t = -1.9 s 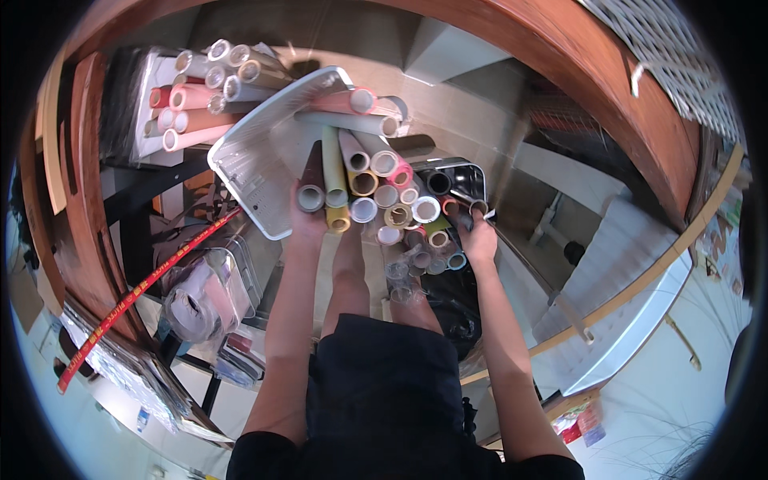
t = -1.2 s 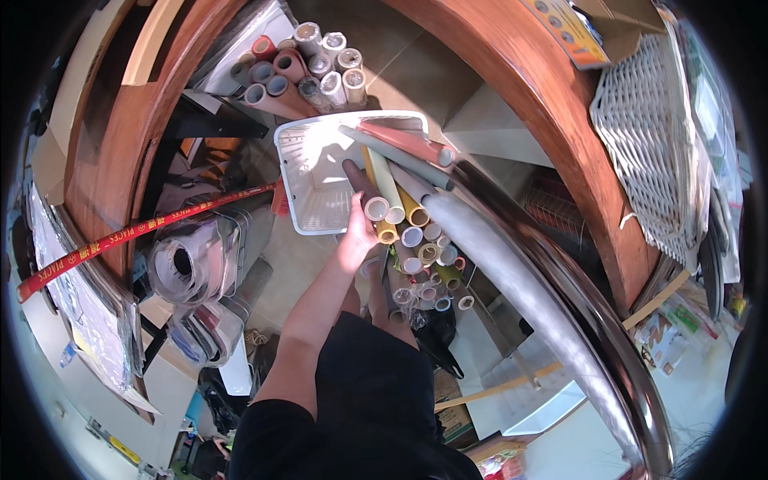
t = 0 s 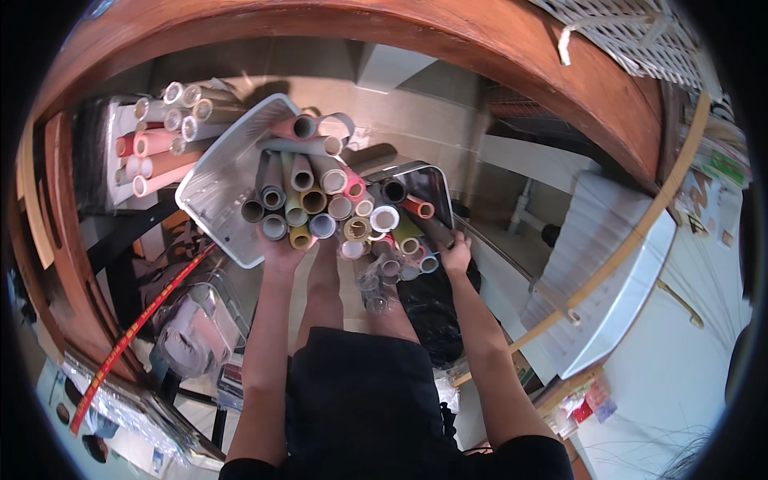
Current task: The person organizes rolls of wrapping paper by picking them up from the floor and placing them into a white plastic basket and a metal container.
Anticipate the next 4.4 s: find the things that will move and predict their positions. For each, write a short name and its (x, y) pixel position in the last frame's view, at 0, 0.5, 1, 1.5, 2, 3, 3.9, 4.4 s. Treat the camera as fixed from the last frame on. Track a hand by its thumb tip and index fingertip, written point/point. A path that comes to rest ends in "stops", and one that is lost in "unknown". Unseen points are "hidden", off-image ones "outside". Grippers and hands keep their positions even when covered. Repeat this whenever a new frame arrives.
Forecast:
brown kraft paper roll: (437, 232) (551, 325) (238, 171) (257, 167) (274, 171) (274, 171) hidden hidden
light blue and black paper rolls: (392, 190) (392, 190) (392, 190) (392, 190) (392, 190) (520, 308) (240, 185) (252, 172)
left hand: (261, 211)/(291, 195) (269, 216)/(296, 199) (277, 218)/(297, 199) (278, 223)/(305, 206) (275, 239)/(311, 218) (263, 261)/(263, 256) (268, 235)/(271, 227) (255, 221)/(263, 212)
right hand: (440, 244)/(454, 231) (687, 438)/(711, 394) (278, 189)/(263, 168) (266, 196)/(280, 187) (438, 205)/(444, 183) (620, 388)/(627, 356) (265, 197)/(245, 194) (268, 175)/(265, 172)

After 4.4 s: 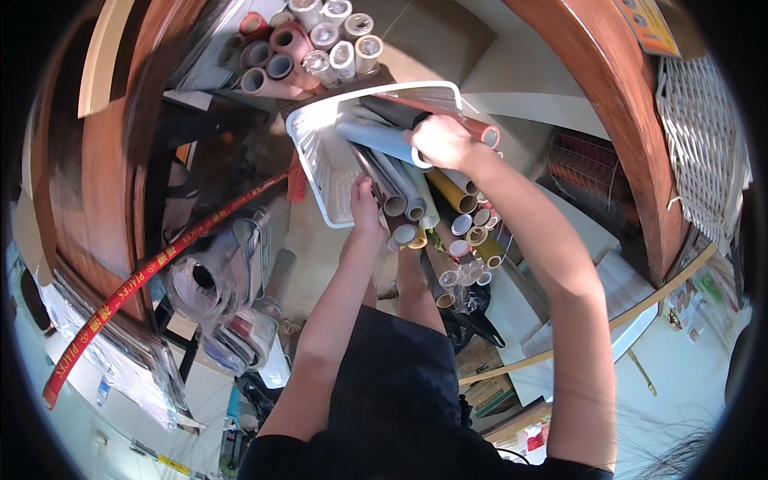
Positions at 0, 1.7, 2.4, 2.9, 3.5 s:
light blue and black paper rolls: (390, 132) (426, 100) stops
yellow-green paper roll: hidden (534, 275) (396, 227) stops
red paper roll with gray core: hidden hidden hidden (449, 288) (507, 286)
left hand: (366, 179)/(368, 173) (335, 223)/(340, 215) (353, 213)/(363, 207) (433, 259)/(447, 264) (448, 256)/(434, 242)
right hand: (424, 149)/(419, 143) (672, 417)/(685, 396) (462, 292)/(467, 283) (454, 274)/(451, 260) (526, 315)/(519, 305)

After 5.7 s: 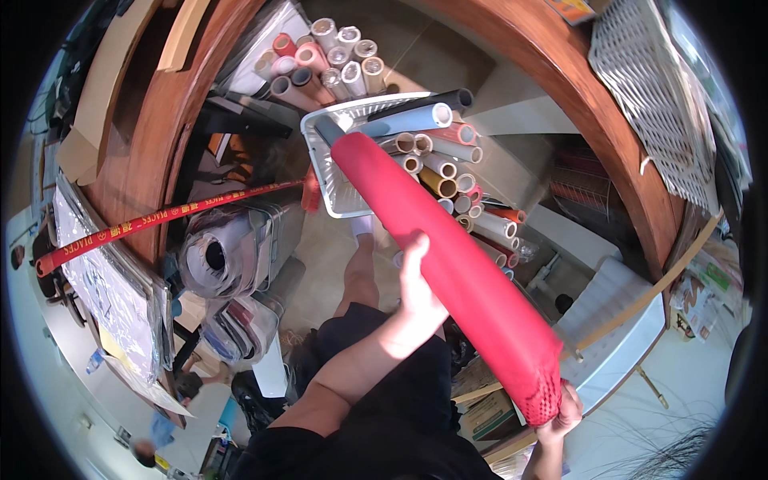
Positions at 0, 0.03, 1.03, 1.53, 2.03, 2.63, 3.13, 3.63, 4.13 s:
red paper roll with gray core: (450, 264) (452, 264) (357, 209) (357, 208) (361, 212) (370, 209) (361, 210) stops
green, white and orange paper rolls: hidden hidden hidden (449, 238) (443, 240) (437, 249) (524, 284) (531, 191) (378, 182)
left hand: (420, 236)/(442, 230) (413, 225)/(433, 221) (368, 188)/(368, 193) (355, 201)/(345, 176) (352, 193)/(349, 185) (360, 196)/(359, 189) (368, 198)/(368, 194) (381, 193)/(382, 191) (382, 203)/(383, 199)
right hand: (534, 401)/(543, 388) (529, 398)/(537, 383) (403, 292)/(401, 279) (502, 229)/(515, 212) (448, 246)/(441, 230) (443, 261)/(438, 257) (580, 318)/(581, 313) (712, 287)/(715, 269) (460, 188)/(444, 179)

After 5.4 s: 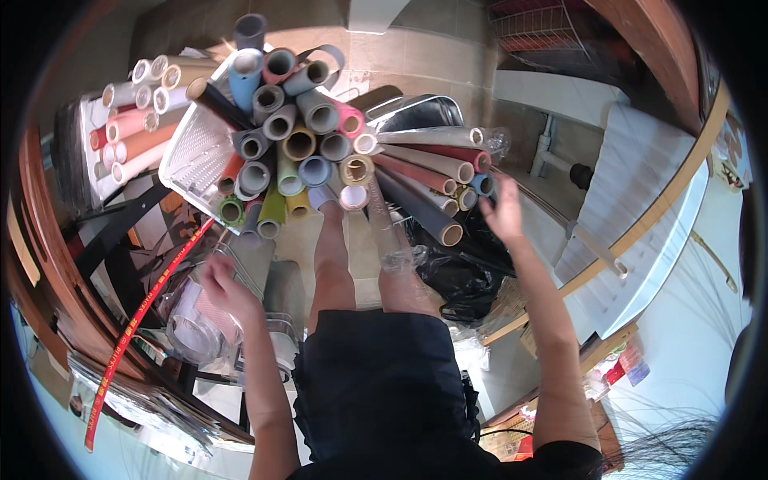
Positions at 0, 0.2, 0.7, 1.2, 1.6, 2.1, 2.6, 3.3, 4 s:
olive, beige, red and blue paper rolls: (446, 174) (445, 170) (445, 170) (419, 179) (424, 179) (497, 230) (576, 191) (206, 176) (213, 155)
dark gray paper roll: (422, 209) (422, 209) (416, 197) (401, 209) (400, 221) (400, 236) (364, 250) (280, 283) (280, 283)
left hand: (219, 262)/(220, 253) (324, 291)/(325, 284) (452, 241)/(459, 221) (417, 240)/(429, 226) (412, 244)/(421, 233) (421, 247)/(420, 231) (267, 230)/(249, 223) (265, 205)/(253, 199) (159, 181)/(162, 171)
right hand: (488, 199)/(494, 176) (469, 203)/(474, 177) (466, 189)/(460, 168) (439, 206)/(435, 201) (447, 200)/(441, 196) (567, 288)/(564, 278) unknown

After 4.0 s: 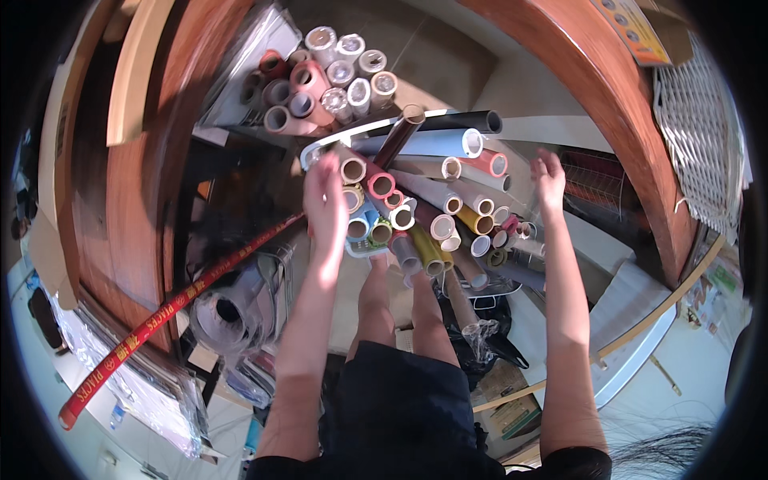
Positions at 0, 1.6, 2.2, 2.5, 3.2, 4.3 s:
light blue and black paper rolls: (442, 136) (442, 136) (442, 136) (442, 136) (442, 136) (364, 182)
dark gray paper roll: (518, 271) (516, 264) (598, 319) (607, 306) (324, 258) hidden
left hand: (334, 169)/(333, 160) (486, 272)/(487, 262) (444, 289)/(445, 280) (385, 249)/(372, 239) (377, 228)/(345, 218) (355, 199)/(318, 185)
right hand: (528, 163)/(525, 155) (531, 284)/(550, 277) (609, 356)/(630, 342) (682, 434)/(695, 419) (376, 236)/(364, 201) (365, 162)/(365, 128)

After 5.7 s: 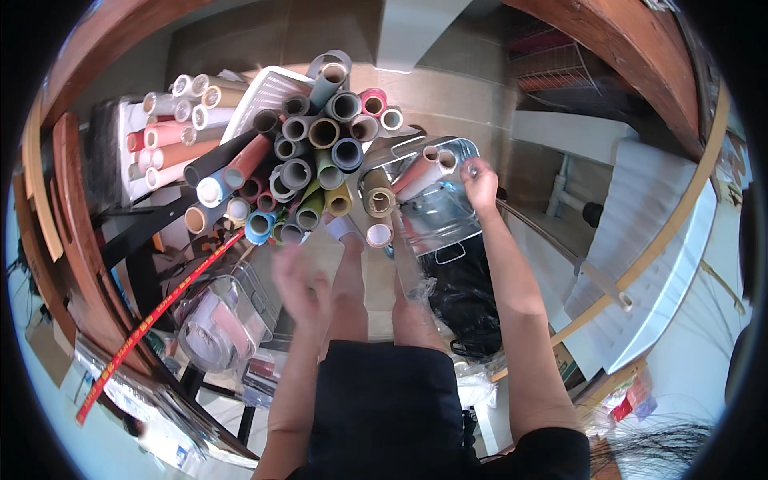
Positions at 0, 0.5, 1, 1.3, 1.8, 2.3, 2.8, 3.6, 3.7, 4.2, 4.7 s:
light blue and black paper rolls: (216, 178) (216, 178) (216, 178) (216, 178) (216, 178) (235, 180) (235, 176) (236, 167) (236, 167) hidden hidden
clear cellophane roll: (462, 175) (471, 164) (499, 129) (387, 46) (191, 49) (281, 117) hidden hidden hidden hidden hidden
dusty red and white paper rolls: (425, 172) (425, 172) (425, 172) (425, 172) (425, 172) (425, 172) (425, 172) (433, 169) (434, 170) (436, 193) (598, 262)
left hand: (315, 271)/(307, 255) (262, 202)/(243, 196) (247, 87)/(261, 81) (263, 128)/(281, 122) (259, 161)/(256, 149) (230, 145)/(216, 133) (262, 106)/(230, 91) (285, 211)/(278, 192) (281, 197)/(275, 178) (260, 176)/(257, 165) (265, 195)/(247, 174)

